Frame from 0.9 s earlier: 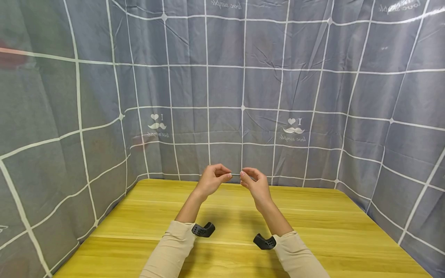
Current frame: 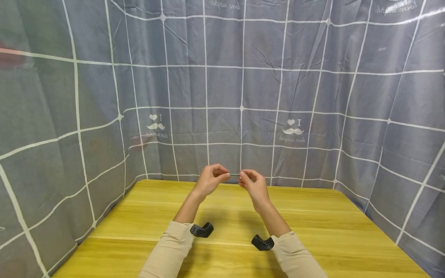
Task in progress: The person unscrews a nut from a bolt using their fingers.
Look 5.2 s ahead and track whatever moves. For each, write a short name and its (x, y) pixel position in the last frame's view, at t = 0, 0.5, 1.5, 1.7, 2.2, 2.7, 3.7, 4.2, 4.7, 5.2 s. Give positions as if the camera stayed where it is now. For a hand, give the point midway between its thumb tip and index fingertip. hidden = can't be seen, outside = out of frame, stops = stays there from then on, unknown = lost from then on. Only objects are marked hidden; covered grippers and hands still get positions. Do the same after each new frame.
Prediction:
metal bolt: (234, 175) (234, 174) (233, 174) (233, 174) (233, 174) (233, 174) (233, 174) (233, 174) (232, 175) (226, 183)
small metal nut: (241, 175) (240, 175) (239, 174) (239, 175) (240, 175) (240, 174) (239, 174) (240, 174) (240, 176) (258, 184)
left hand: (228, 175) (227, 175) (227, 175) (227, 175) (227, 175) (226, 175) (225, 175) (226, 174) (225, 176) (220, 182)
right hand: (237, 173) (237, 174) (235, 175) (235, 175) (236, 174) (235, 175) (235, 175) (236, 174) (237, 177) (256, 184)

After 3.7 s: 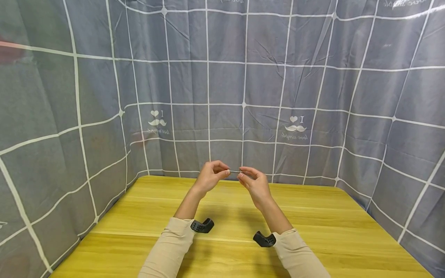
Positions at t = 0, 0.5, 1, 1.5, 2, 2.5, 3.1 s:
metal bolt: (234, 171) (234, 171) (234, 173) (227, 180) (214, 192) (211, 196) (211, 198)
small metal nut: (241, 171) (241, 172) (241, 173) (260, 181) (282, 192) (287, 202) (288, 205)
left hand: (227, 172) (228, 171) (227, 174) (221, 179) (207, 193) (205, 197) (204, 198)
right hand: (237, 172) (238, 171) (238, 174) (258, 181) (280, 193) (286, 201) (287, 205)

